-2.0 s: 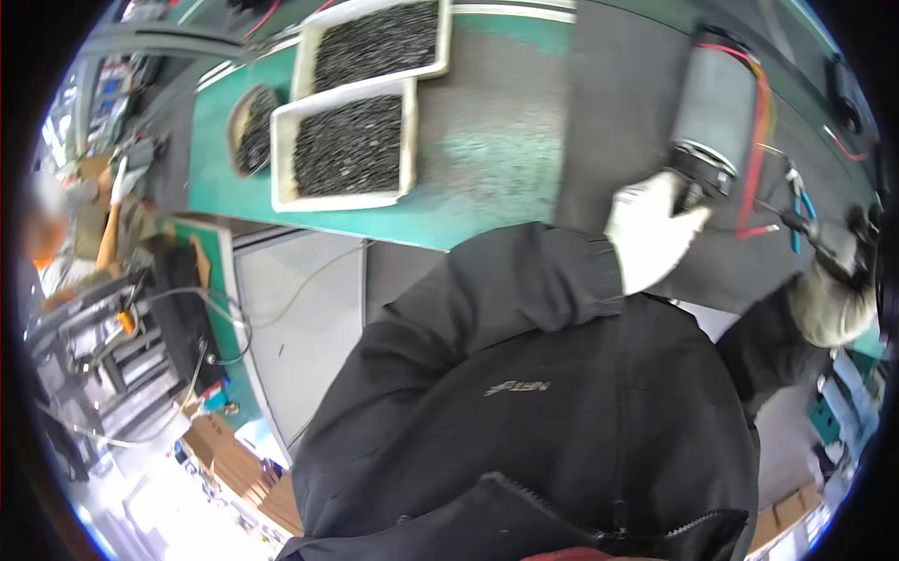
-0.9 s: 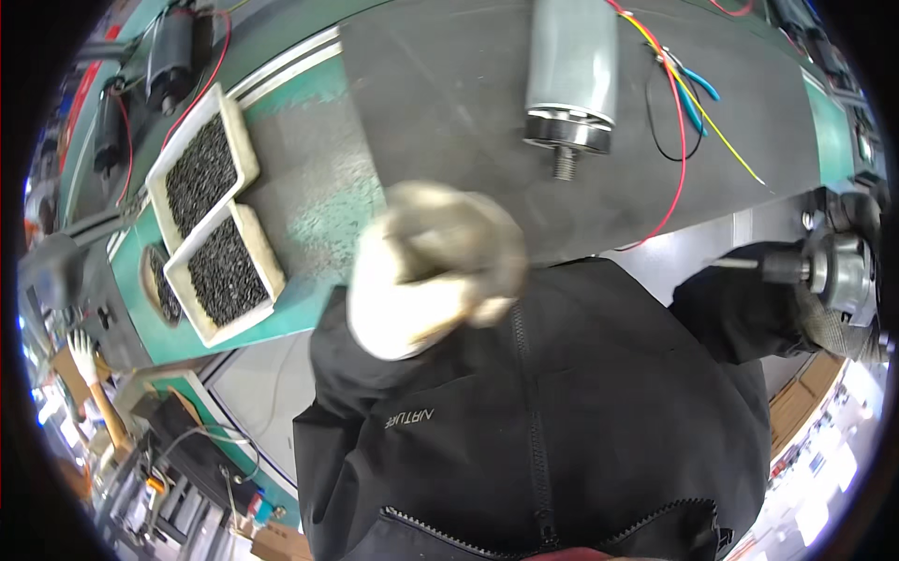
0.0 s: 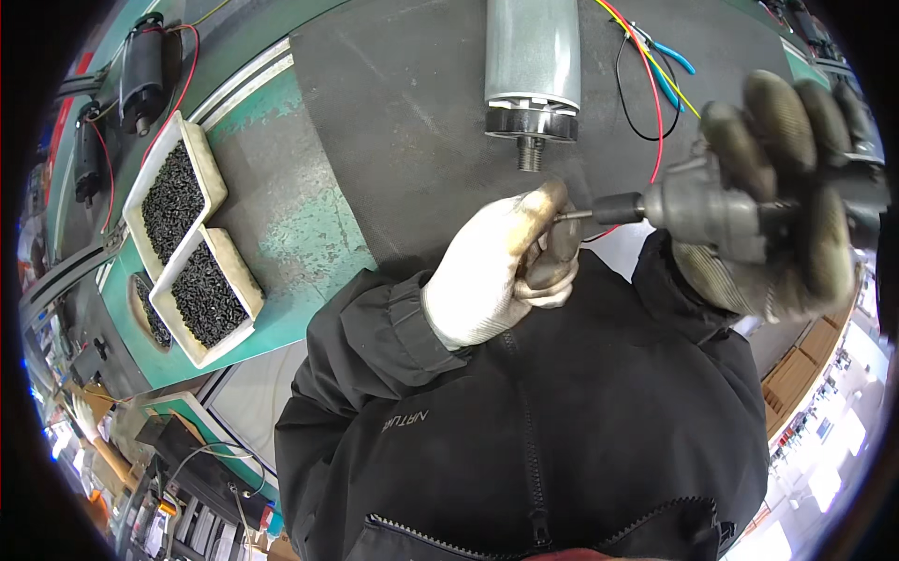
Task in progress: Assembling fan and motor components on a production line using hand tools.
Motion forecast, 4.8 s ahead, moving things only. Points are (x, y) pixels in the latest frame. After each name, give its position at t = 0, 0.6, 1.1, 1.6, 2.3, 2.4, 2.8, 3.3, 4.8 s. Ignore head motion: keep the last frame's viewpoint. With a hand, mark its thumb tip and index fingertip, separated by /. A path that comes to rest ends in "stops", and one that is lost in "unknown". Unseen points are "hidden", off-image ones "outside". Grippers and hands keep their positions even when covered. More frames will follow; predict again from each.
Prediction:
grey cylindrical motor with fan and wires: (532, 59) (534, 64) (513, 43) (533, 38) stops
blue-handled circlip pliers: (660, 59) (660, 59) (660, 59) (660, 59) (647, 50) (662, 61) (743, 83) (647, 35) (736, 124)
black and grey pneumatic screwdriver: (759, 210) (669, 150) (506, 442) (803, 60) outside stops
left hand: (531, 189)/(560, 235) (513, 154)/(538, 154) (508, 152)/(533, 159) (136, 329)/(135, 329) (144, 299)/(143, 310) (143, 299)/(142, 307) (126, 322)/(131, 320) (101, 198)/(109, 189) (504, 25)/(527, 29)
right hand: (833, 234)/(859, 144) (645, 160)/(739, 52) (594, 105)/(642, 40) (784, 37)/(790, 42) (650, 81)/(676, 50) (673, 80)/(684, 53) (758, 85)/(740, 67) (636, 87)/outside (730, 159)/(738, 35)

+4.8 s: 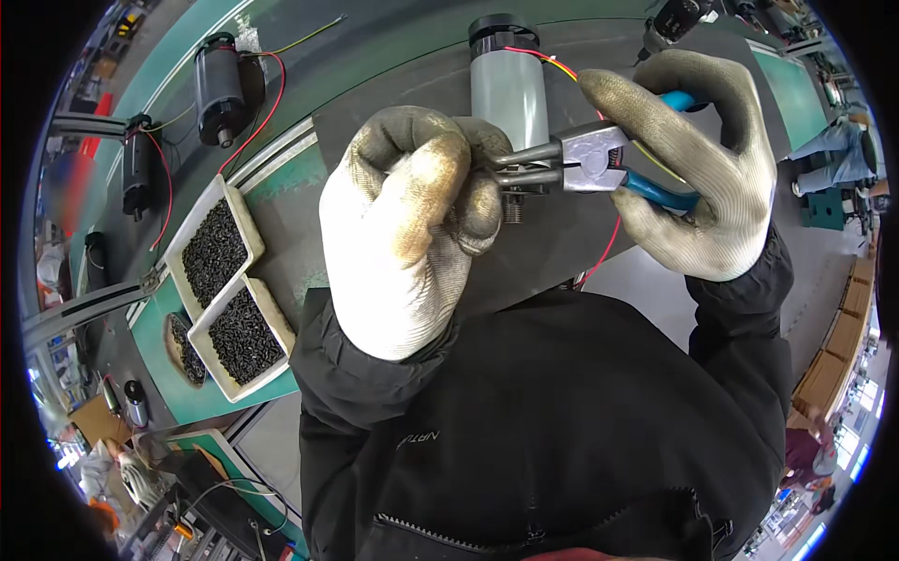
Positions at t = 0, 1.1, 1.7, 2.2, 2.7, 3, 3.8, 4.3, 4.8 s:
grey cylindrical motor with fan and wires: (508, 95) (531, 143) (526, 202) (508, 250) (502, 189) (518, 239) outside outside outside
grey cylindrical motor with fan and wires: (221, 88) (221, 88) (221, 88) (221, 88) (221, 88) (221, 88) (221, 88) (222, 67) (224, 89)
blue-handled circlip pliers: (604, 157) (682, 172) (660, 194) (608, 94) stops
left hand: (426, 147)/(448, 138) (581, 226)/(499, 26) (583, 310)/(535, 196) (533, 321)/(471, 222) (545, 289)/(449, 81) (553, 341)/(512, 133) (545, 350)/(536, 275) (345, 376)/(343, 349) (328, 383)/(314, 359)
right hand: (633, 182)/(601, 84) (708, 203)/(672, 130) (738, 225)/(676, 130) (603, 138)/(620, 94) (643, 200)/(544, 71) (538, 209)/(463, 140) outside (240, 61)/(279, 41) (320, 86)/(288, 50)

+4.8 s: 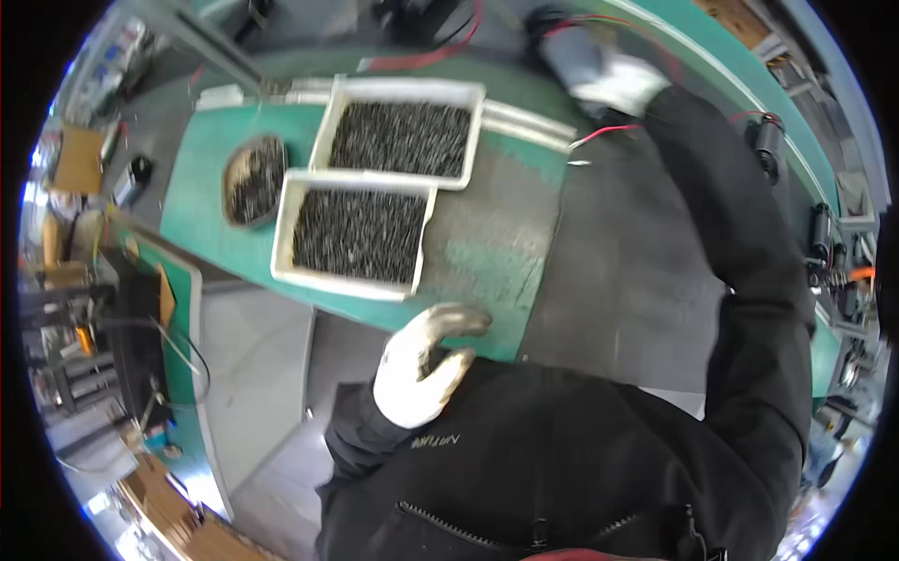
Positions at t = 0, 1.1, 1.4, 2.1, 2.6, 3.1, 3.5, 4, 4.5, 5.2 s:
grey cylindrical motor with fan and wires: (579, 59) (651, 223) (651, 223) (651, 223) (651, 223) (651, 223) (643, 236) (625, 232) (658, 243) (671, 252)
black and grey pneumatic screwdriver: (829, 278) (812, 274) (811, 288) (811, 357) (806, 375) (777, 364) (756, 334) (741, 318) (760, 334) (752, 330)
left hand: (465, 356)/(476, 329) (386, 115)/(368, 110) (398, 131)/(381, 128) (426, 134)/(423, 131) (670, 289)/(699, 287) (662, 334)/(647, 365) (619, 300)/(621, 299) (602, 289)/(623, 298) (638, 306)/(643, 303) (650, 318)/(650, 306)
right hand: (593, 120)/(587, 67) (790, 272)/(801, 256) (785, 278)/(790, 254) (777, 377)/(794, 305) (830, 403)/(858, 329) (799, 377)/(824, 312) (766, 316)/(795, 281) (750, 299)/(775, 263) (771, 327)/(799, 299) (736, 314)/(774, 286)

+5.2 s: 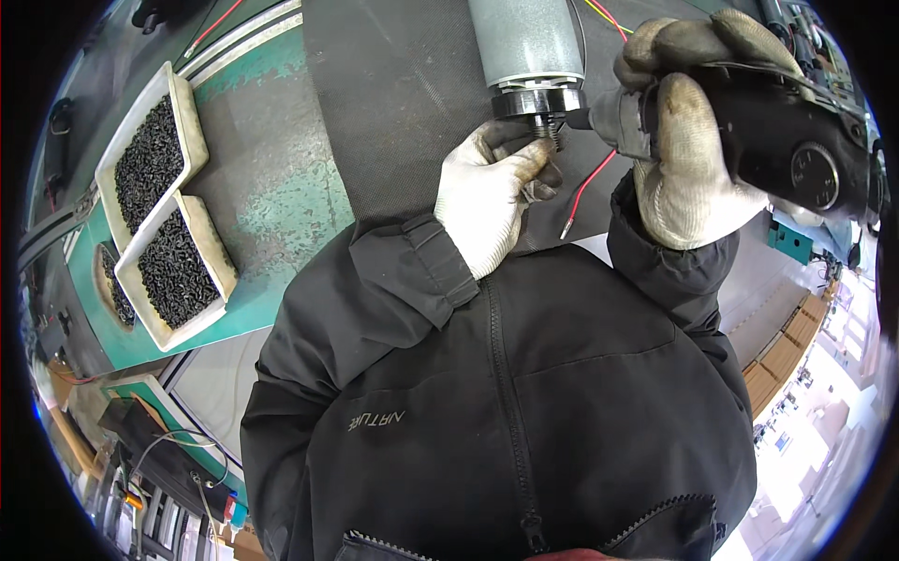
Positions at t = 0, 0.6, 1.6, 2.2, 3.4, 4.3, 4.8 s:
grey cylindrical motor with fan and wires: (528, 42) (527, 12) (519, 23) (519, 23) (519, 23) (519, 23) (507, 39)
black and grey pneumatic screwdriver: (737, 133) (730, 100) (719, 97) (723, 115) (772, 171) (769, 204) (745, 128)
left hand: (539, 146)/(536, 128) (531, 134)/(539, 128) (178, 251)/(169, 246) (167, 256)/(161, 257) (290, 257)/(269, 207) (520, 187)/(537, 226) (487, 129)/(513, 145)
right hand: (672, 94)/(737, 20) (736, 76)/(746, 39) (742, 80)/(739, 56) (734, 92)/(740, 66) (813, 182)/(809, 91) (781, 219)/(811, 113) (776, 94)/(792, 59)

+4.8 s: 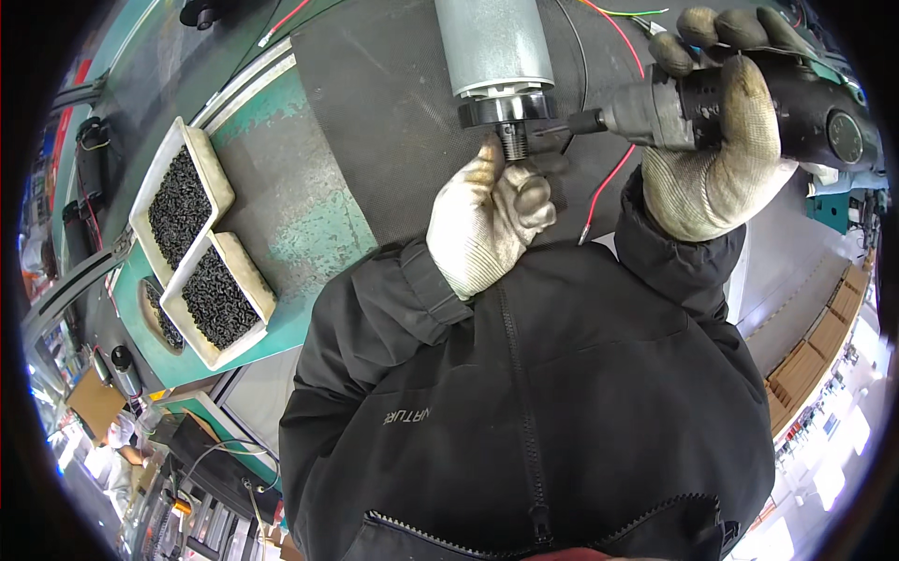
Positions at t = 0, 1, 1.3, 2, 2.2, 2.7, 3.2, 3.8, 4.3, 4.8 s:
grey cylindrical motor with fan and wires: (494, 49) (518, 55) (501, 35) (514, 19) stops
blue-handled circlip pliers: (655, 29) hidden hidden hidden (684, 42) (700, 47) (699, 49) (743, 92) (679, 38) outside
black and grey pneumatic screwdriver: (737, 109) (713, 144) (744, 104) hidden hidden hidden hidden hidden hidden hidden
left hand: (490, 142)/(517, 155) (521, 134)/(549, 144) (518, 140)/(538, 152) (442, 259)/(427, 233) (168, 312)/(166, 310) (162, 295)/(151, 289) (147, 314)/(147, 311) (161, 199)/(142, 169) outside outside
right hand: (761, 64)/(779, 17) (632, 116)/(700, 24) (672, 72)/(707, 2) (679, 61)/(681, 29) (693, 60)/(700, 35) (699, 58)/(709, 42) (698, 57)/(707, 41) (716, 88)/(721, 53) (736, 96)/outside outside

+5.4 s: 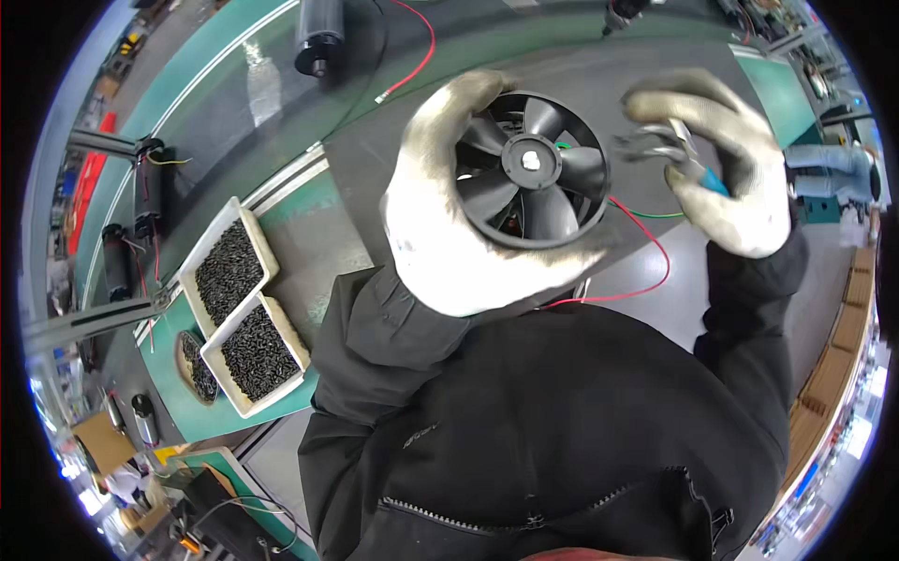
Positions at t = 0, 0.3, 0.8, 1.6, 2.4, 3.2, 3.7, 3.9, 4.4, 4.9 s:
grey cylindrical motor with fan and wires: (531, 170) (540, 191) (537, 193) (516, 244) outside hidden hidden hidden hidden hidden
grey cylindrical motor with fan and wires: (320, 35) (320, 35) (320, 35) (320, 35) (320, 35) (349, 94) (406, 136) stops
blue-handled circlip pliers: (681, 151) (636, 158) (653, 158) (597, 110) stops
black and grey pneumatic screwdriver: (625, 11) (625, 11) (625, 11) (625, 11) (625, 11) (625, 11) (625, 11) (632, 6) (664, 124) (533, 171)
left hand: (597, 247)/(493, 73) (592, 278)/(543, 122) (594, 268)/(576, 138) (559, 308)/(502, 169) (395, 411)/(371, 347) (226, 276)/(216, 267) (215, 285)/(208, 276) (295, 307)/(276, 276) (402, 206)/(445, 188) (407, 221)/(446, 203)
right hand: (697, 178)/(653, 113) (707, 174)/(624, 106) (713, 188)/(653, 119) (599, 178)/(625, 125) outside (366, 114)/(384, 50) (694, 77)/(692, 54) (640, 15)/outside (795, 84)/(777, 51) (738, 120)/(750, 106)

